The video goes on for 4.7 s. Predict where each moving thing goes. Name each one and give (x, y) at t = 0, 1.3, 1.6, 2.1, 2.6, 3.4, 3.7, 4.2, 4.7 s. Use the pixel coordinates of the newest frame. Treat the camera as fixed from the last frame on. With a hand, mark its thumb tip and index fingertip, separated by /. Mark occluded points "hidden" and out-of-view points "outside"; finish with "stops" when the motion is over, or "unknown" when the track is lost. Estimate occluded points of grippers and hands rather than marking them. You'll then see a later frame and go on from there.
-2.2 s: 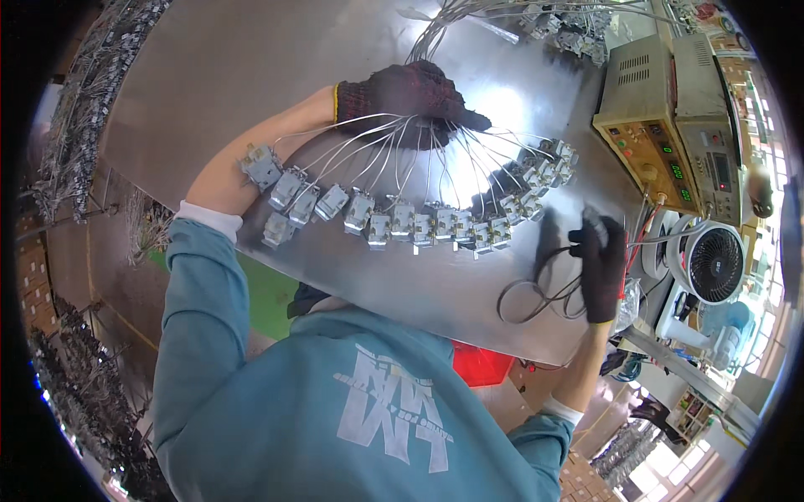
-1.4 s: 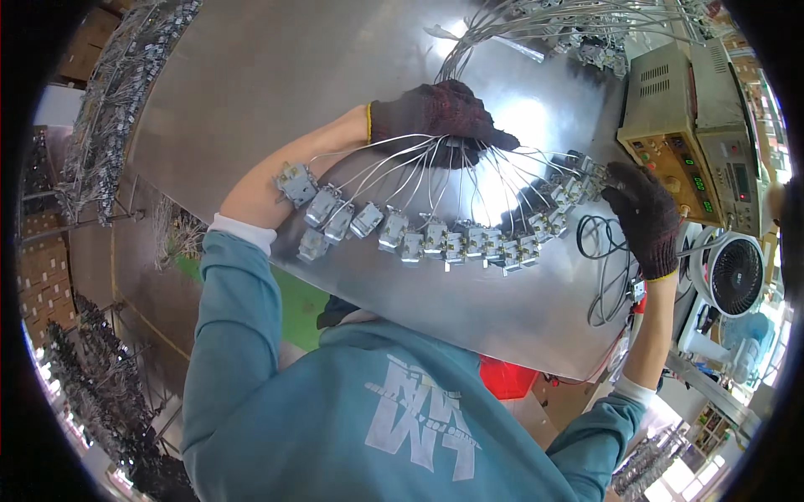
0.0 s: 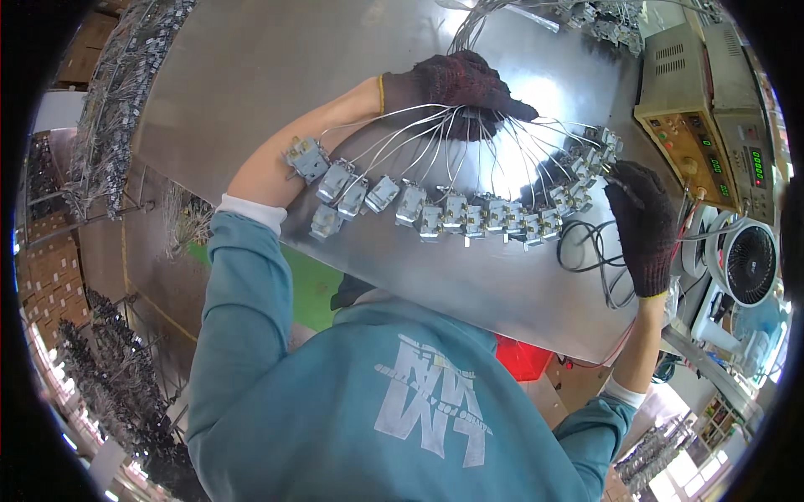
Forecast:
bundle of wired grey sockets: (471, 178) (478, 177) (478, 178) (484, 180) (489, 182) (491, 176) (499, 177) (506, 170) (516, 178)
black test plug with cable: (612, 176) (597, 187) (600, 205) (602, 206) (592, 201) (584, 219) (589, 209) (587, 201) (580, 212)
left hand: (485, 112)/(533, 118) (485, 107)/(533, 118) (487, 108)/(533, 118) (492, 115)/(538, 116) (499, 122)/(543, 117) (498, 114)/(540, 107) (500, 111)/(540, 100) (500, 107)/(537, 89) (507, 116)/(540, 96)
right hand: (616, 194)/(619, 169) (603, 204)/(604, 177) (598, 226)/(607, 203) (600, 222)/(604, 200) (595, 216)/(595, 194) (589, 236)/(590, 216) (594, 228)/(594, 207) (593, 219)/(593, 198) (587, 228)/(587, 207)

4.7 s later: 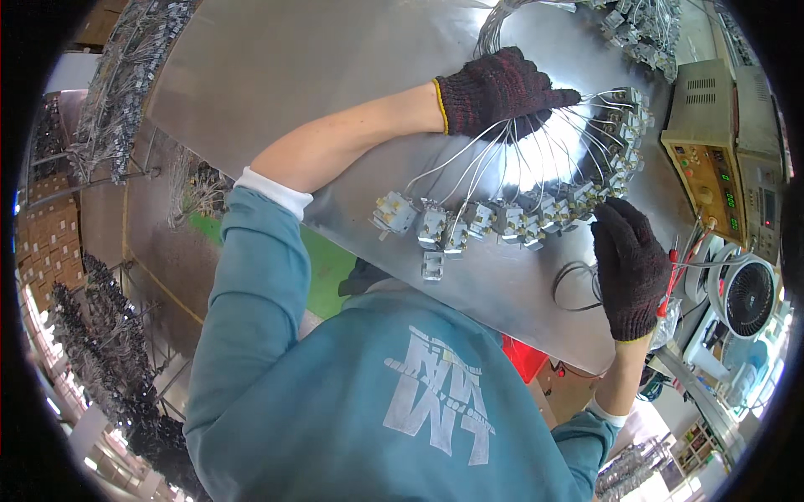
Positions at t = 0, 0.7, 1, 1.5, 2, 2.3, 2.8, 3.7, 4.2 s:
bundle of wired grey sockets: (540, 173) (536, 161) (537, 161) (536, 161) (538, 161) (540, 163) (542, 161) (552, 156) (555, 153)
black test plug with cable: (602, 213) (601, 190) (603, 188) (590, 202) (579, 207) (581, 210) (590, 218) (581, 219) (576, 228)
left hand: (537, 111)/(571, 96) (534, 101)/(564, 85) (535, 101)/(563, 84) (534, 103)/(565, 83) (533, 103)/(565, 82) (535, 105)/(566, 84) (531, 107)/(566, 82) (531, 99)/(557, 71) (530, 98)/(557, 67)
right hand: (607, 230)/(609, 209) (608, 207)/(609, 186) (607, 212)/(606, 187) (597, 220)/(596, 198) (587, 229)/(586, 207) (586, 228)/(588, 206) (588, 238)/(589, 215) (580, 240)/(584, 217) (574, 247)/(578, 222)

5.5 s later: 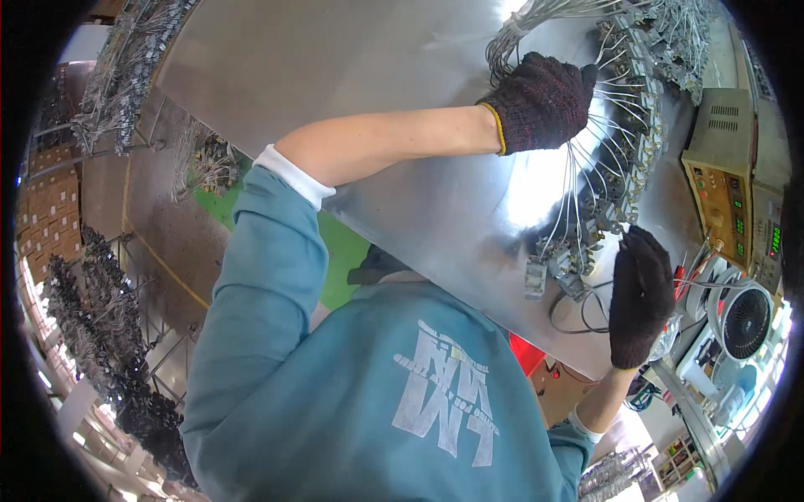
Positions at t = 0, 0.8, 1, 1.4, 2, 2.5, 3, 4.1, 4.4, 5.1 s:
bundle of wired grey sockets: (605, 157) (606, 155) (605, 155) (603, 158) (604, 159) (605, 158) (610, 172) (619, 141) stops
black test plug with cable: (626, 238) (612, 261) (599, 271) (589, 271) (580, 282) (579, 283) (587, 276) (601, 252) (595, 251) (583, 263)
left hand: (563, 106)/(569, 78) (560, 109)/(572, 71) (559, 107)/(573, 69) (560, 110)/(570, 74) (559, 101)/(570, 68) (561, 105)/(573, 65) (539, 161)/(619, 143) (574, 255)/(614, 225) (565, 256)/(617, 230) (571, 252)/(616, 227)
right hand: (623, 260)/(627, 240) (609, 278)/(614, 255) (595, 293)/(605, 271) (588, 293)/(596, 271) (580, 312)/(587, 293) (582, 312)/(586, 296) (591, 307)/(589, 288) (599, 270)/(608, 249) (597, 275)/(603, 250) (584, 292)/(585, 270)

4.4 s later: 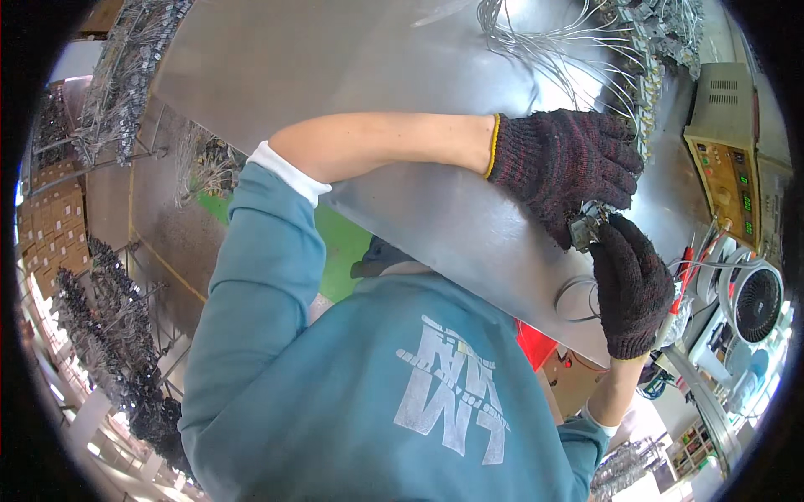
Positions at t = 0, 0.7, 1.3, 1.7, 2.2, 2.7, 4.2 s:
bundle of wired grey sockets: (616, 113) (613, 111) (616, 108) (617, 127) (606, 137) (572, 148) outside
black test plug with cable: (601, 228) (588, 242) (582, 231) (666, 236) hidden hidden hidden
left hand: (569, 235)/(622, 206) (576, 231)/(620, 202) (575, 230)/(615, 201) (569, 130)/(630, 65) (582, 95)/(597, 72) (632, 93)/(672, 73) (522, 34)/(534, 19)
right hand: (604, 255)/(608, 228) (592, 272)/(591, 249) (586, 270)/(586, 246) (662, 249)/(668, 238) (650, 177)/(671, 144) (574, 101)/(582, 59) outside

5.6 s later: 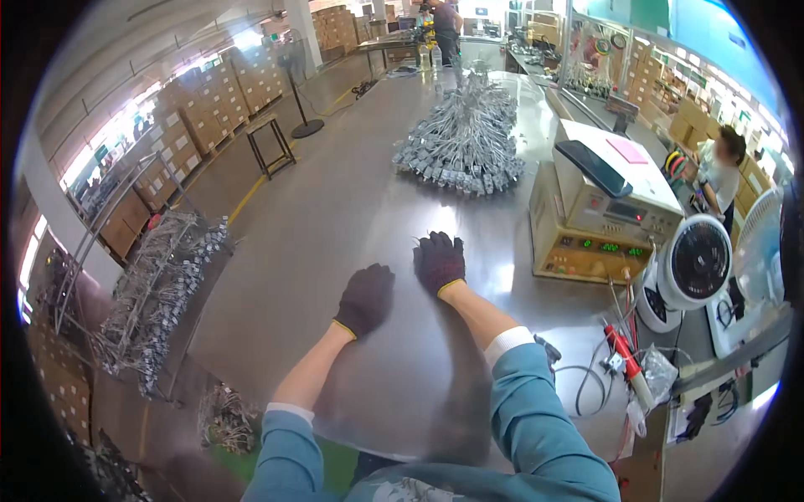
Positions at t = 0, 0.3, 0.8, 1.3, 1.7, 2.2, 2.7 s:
left hand: (390, 293)/(391, 279) (386, 304)/(387, 291) (340, 361)/(343, 343) (330, 426)/(319, 407) (364, 385)/(350, 385) (346, 361)/(342, 373) (360, 365)/(360, 370)
right hand: (419, 250)/(425, 244) (404, 291)/(409, 277) (412, 331)/(410, 311) (346, 329)/(334, 310) (291, 321)/(281, 304) (260, 305)/(252, 296) (249, 298)/(244, 288)

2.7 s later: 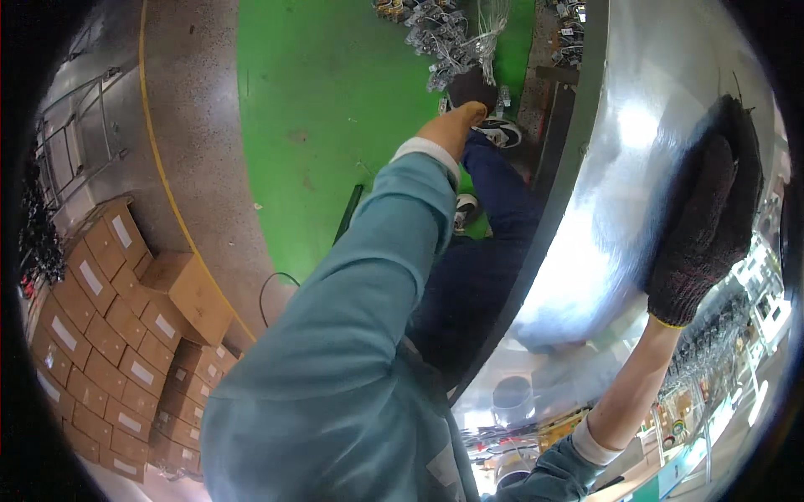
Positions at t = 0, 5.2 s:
bundle of wired grey sockets: (484, 73) outside
left hand: (494, 86)/(483, 80) outside
right hand: (724, 147)/(733, 109) (422, 498)/outside

